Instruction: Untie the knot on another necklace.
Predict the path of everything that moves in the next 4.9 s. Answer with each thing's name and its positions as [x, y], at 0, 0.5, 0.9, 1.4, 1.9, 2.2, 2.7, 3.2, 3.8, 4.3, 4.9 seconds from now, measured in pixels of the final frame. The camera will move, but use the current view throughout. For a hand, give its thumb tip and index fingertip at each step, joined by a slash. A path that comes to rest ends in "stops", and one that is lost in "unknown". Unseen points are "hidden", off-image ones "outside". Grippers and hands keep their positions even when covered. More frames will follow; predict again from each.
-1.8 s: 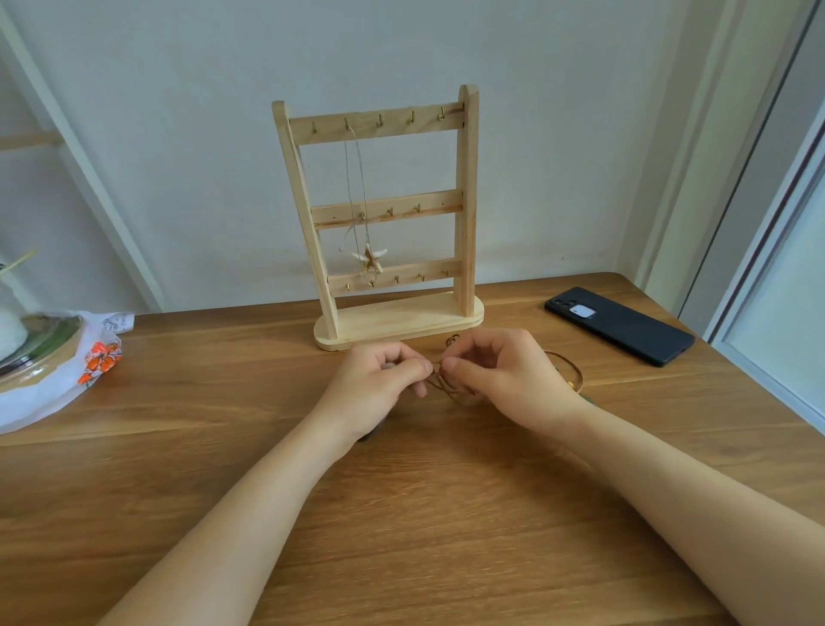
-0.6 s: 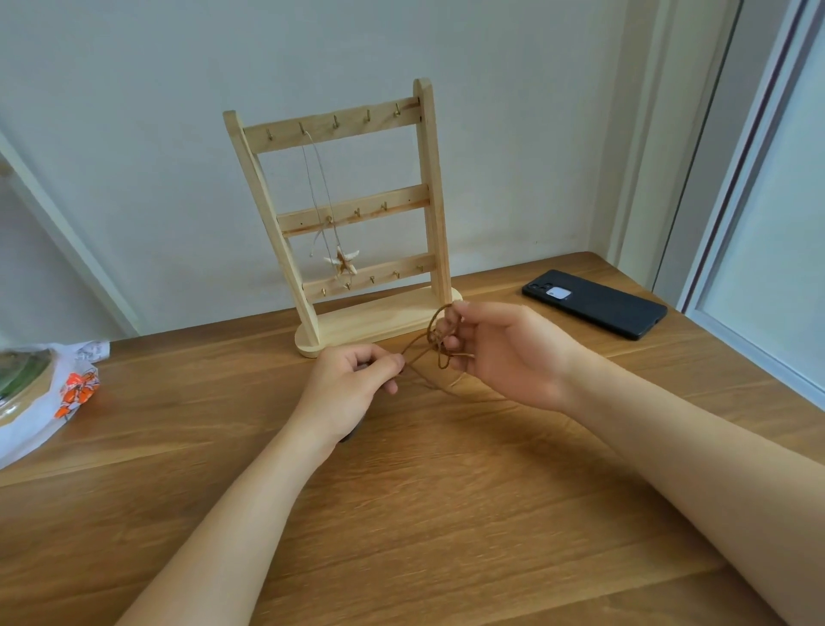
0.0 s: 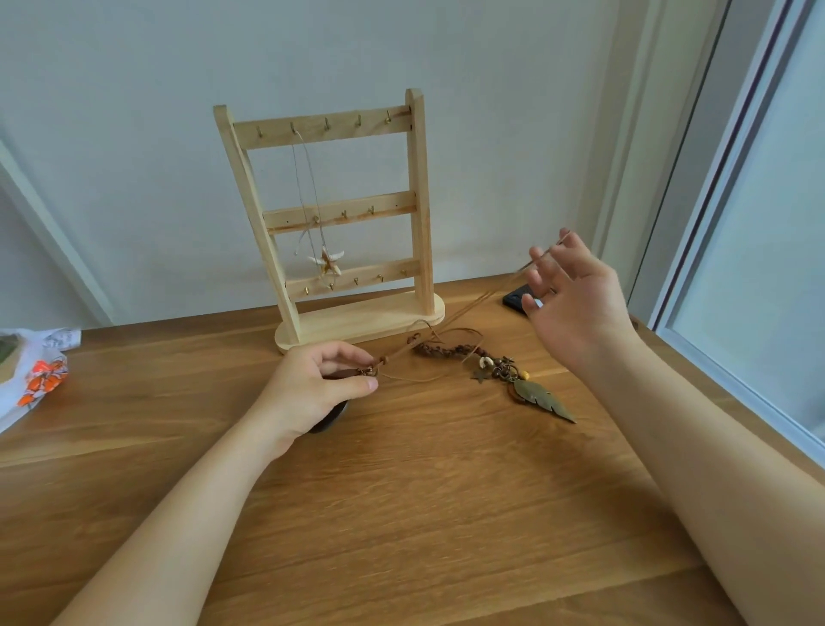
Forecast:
brown cord necklace with dark round pendant: [387, 361] [386, 370] [393, 374] [395, 365] [403, 357] [393, 358] [387, 332] [358, 347] [369, 369] [390, 375] [380, 390]
left hand: [379, 380]/[377, 362] [382, 368]/[384, 364] [383, 370]/[388, 376] [379, 367]/[391, 371] [386, 361]/[390, 375] [368, 354]/[372, 371] [342, 335]/[352, 354] [324, 332]/[350, 340] [368, 349]/[367, 353] [377, 375]/[381, 373] [382, 380]/[386, 392]
right hand: [544, 255]/[554, 230] [422, 337]/[416, 318] [416, 353]/[406, 349] [415, 348]/[415, 347] [428, 328]/[438, 323] [488, 279]/[483, 280] [523, 269]/[516, 252] [490, 295]/[483, 274] [393, 380]/[393, 361] [417, 336]/[414, 343] [396, 384]/[385, 375]

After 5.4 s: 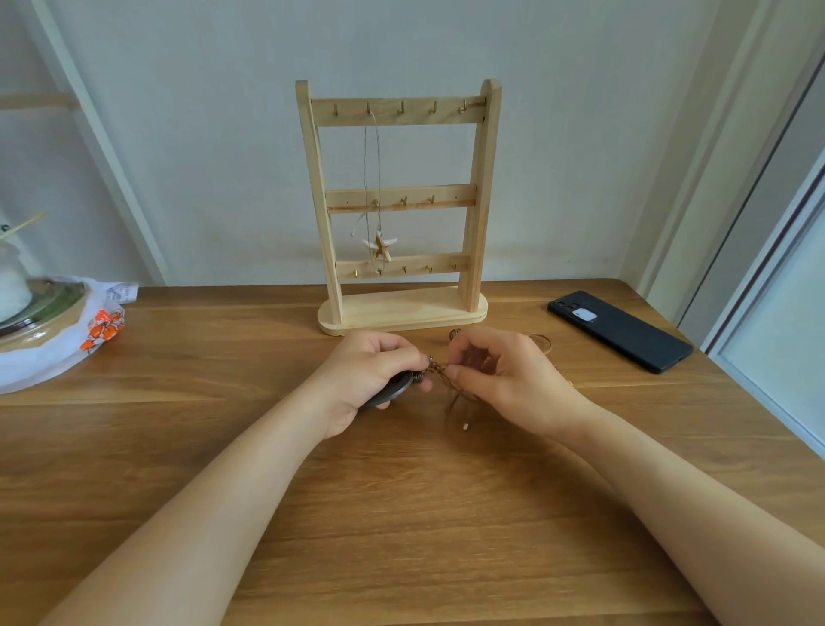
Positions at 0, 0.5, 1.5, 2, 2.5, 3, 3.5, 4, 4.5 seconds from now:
brown cord necklace with dark round pendant: [428, 374] [428, 369] [437, 359] [411, 314] [409, 333] [414, 331] [401, 322] [406, 344] [452, 371]
left hand: [427, 360]/[432, 371] [425, 355]/[432, 368] [427, 345]/[431, 350] [361, 316]/[369, 310] [397, 324]/[407, 323] [381, 315]/[388, 310] [334, 308]/[336, 301] [376, 308]/[378, 302] [442, 362]/[440, 340]
right hand: [450, 372]/[451, 372] [444, 365]/[443, 365] [484, 328]/[485, 328] [597, 260]/[587, 245] [556, 270]/[562, 270] [494, 310]/[490, 335] [587, 255]/[590, 278] [541, 291]/[554, 328] [461, 350]/[455, 347]

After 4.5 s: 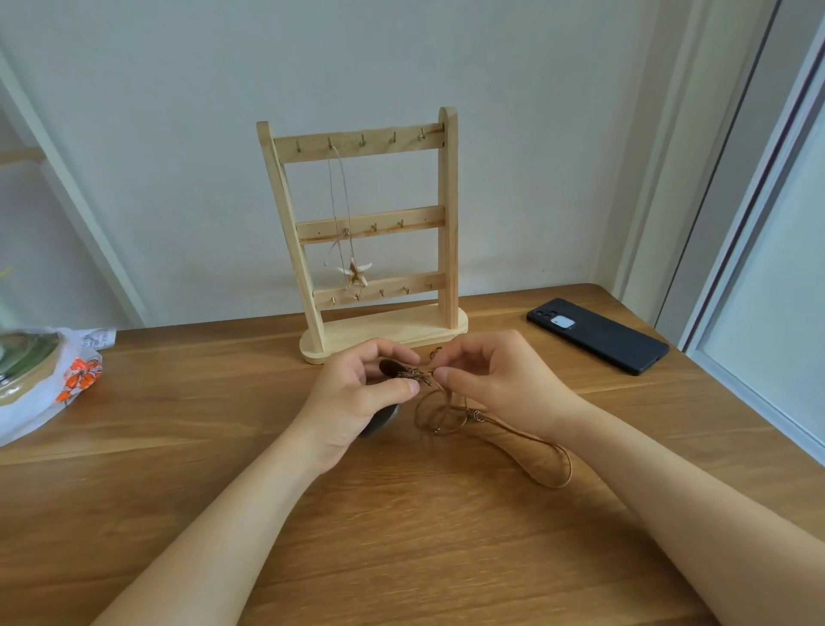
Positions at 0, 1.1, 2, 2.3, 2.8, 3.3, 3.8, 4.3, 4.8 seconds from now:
left hand: [422, 386]/[417, 364] [412, 386]/[425, 375] [416, 383]/[423, 369] [408, 380]/[411, 370] [409, 384]/[406, 379] [416, 381]/[419, 375] [411, 361]/[417, 365] [409, 355]/[415, 358] [422, 374]/[426, 370]
right hand: [440, 371]/[433, 370] [457, 372]/[434, 359] [435, 382]/[432, 380] [443, 363]/[435, 361] [446, 361]/[445, 363] [443, 367]/[442, 350] [440, 382]/[430, 365] [432, 367]/[433, 374] [441, 354]/[440, 356]

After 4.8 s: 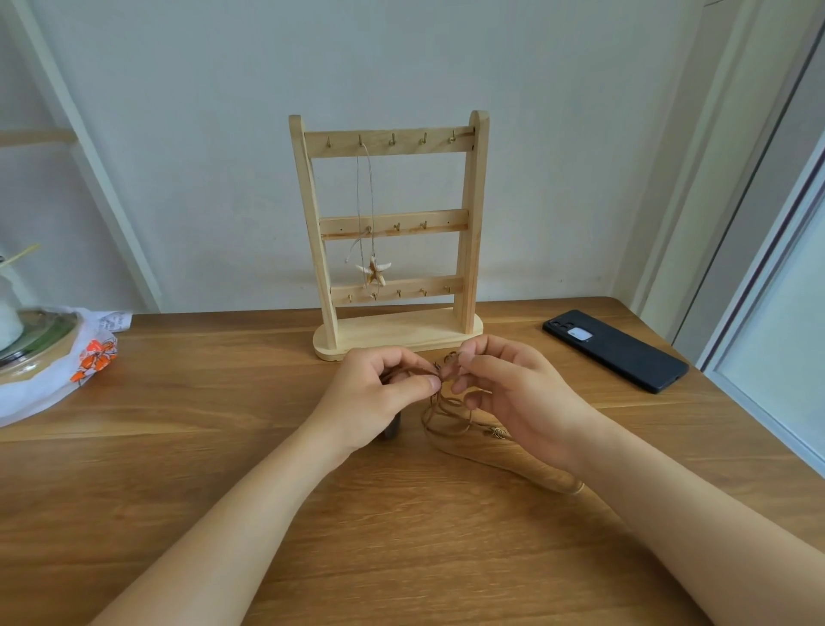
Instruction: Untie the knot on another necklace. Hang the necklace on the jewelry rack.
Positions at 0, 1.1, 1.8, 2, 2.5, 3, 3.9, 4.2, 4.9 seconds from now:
brown cord necklace with dark round pendant: [438, 407] [412, 404] [404, 394] [396, 396] [386, 403] [374, 407] [353, 417] [357, 399] [399, 313]
left hand: [439, 379]/[443, 375] [395, 337]/[401, 366] [360, 328]/[375, 347] [357, 322]/[373, 334] [367, 316]/[373, 303] [371, 296]/[396, 297] [270, 369]/[281, 351] [323, 319]/[336, 287] outside
right hand: [459, 359]/[459, 362] [506, 318]/[493, 324] [561, 287]/[546, 330] [554, 308]/[545, 330] [535, 318]/[526, 317] [394, 365]/[386, 323] [399, 427]/[396, 435] [385, 259]/[380, 259] outside

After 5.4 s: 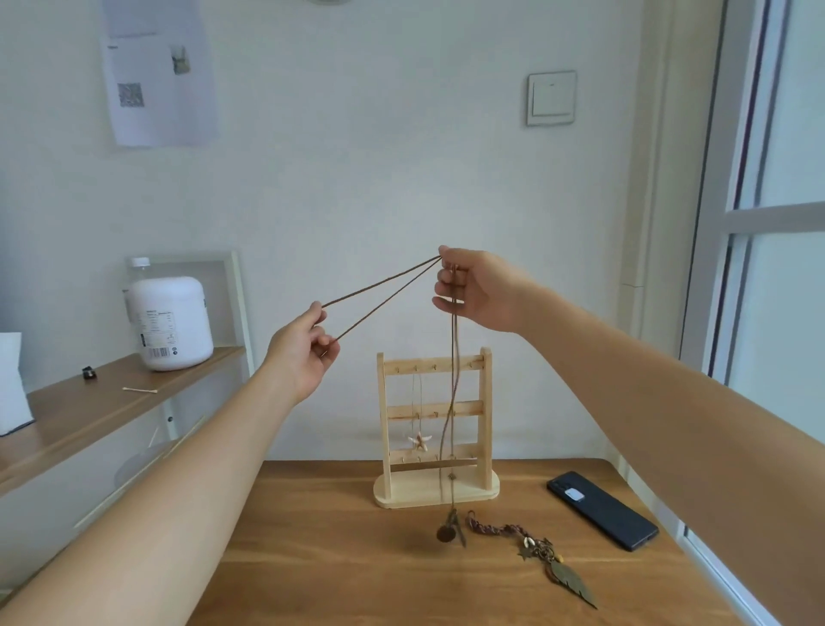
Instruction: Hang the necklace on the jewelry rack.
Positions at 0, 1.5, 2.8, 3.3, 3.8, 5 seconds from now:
brown cord necklace with dark round pendant: [451, 426] [477, 468] [486, 433] [484, 444] [484, 427] [457, 444]
left hand: [320, 305]/[323, 318] [451, 309]/[459, 328] [461, 318]/[467, 334] [462, 332]/[471, 349] [438, 358]/[444, 370] [453, 447]/[455, 443]
right hand: [438, 258]/[446, 268] [453, 313]/[456, 322] [478, 405]/[476, 410] [472, 401]/[471, 408] [466, 358]/[467, 366] [467, 454]/[462, 446]

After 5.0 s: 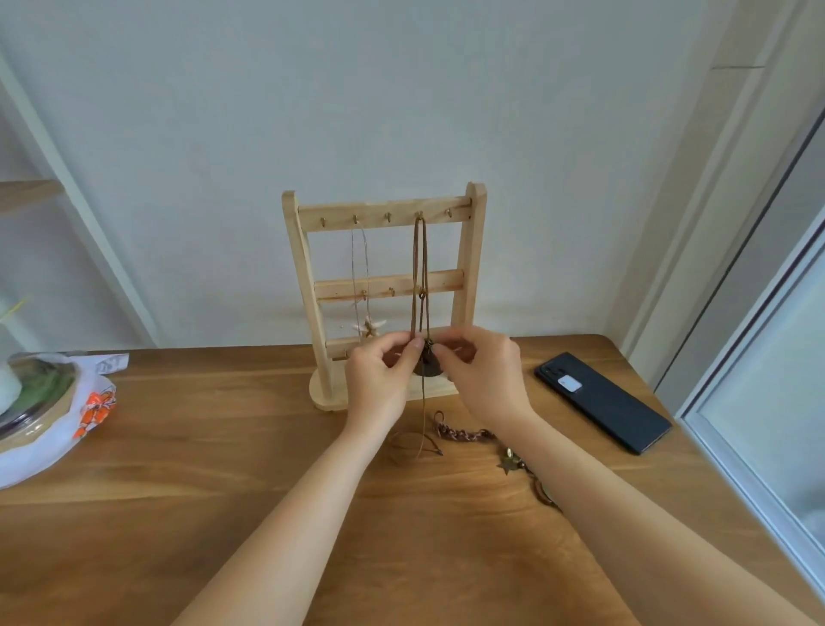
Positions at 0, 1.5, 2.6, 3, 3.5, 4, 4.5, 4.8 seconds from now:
brown cord necklace with dark round pendant: [424, 336] [428, 332] [423, 321] [423, 313] [423, 322] stops
right hand: [439, 349]/[432, 338] [429, 345]/[419, 362] [426, 273]/[413, 287] [413, 328]/[406, 348] [438, 249]/[416, 266] [416, 192]/[399, 216] [426, 291]/[415, 317] [456, 335]/[446, 352]

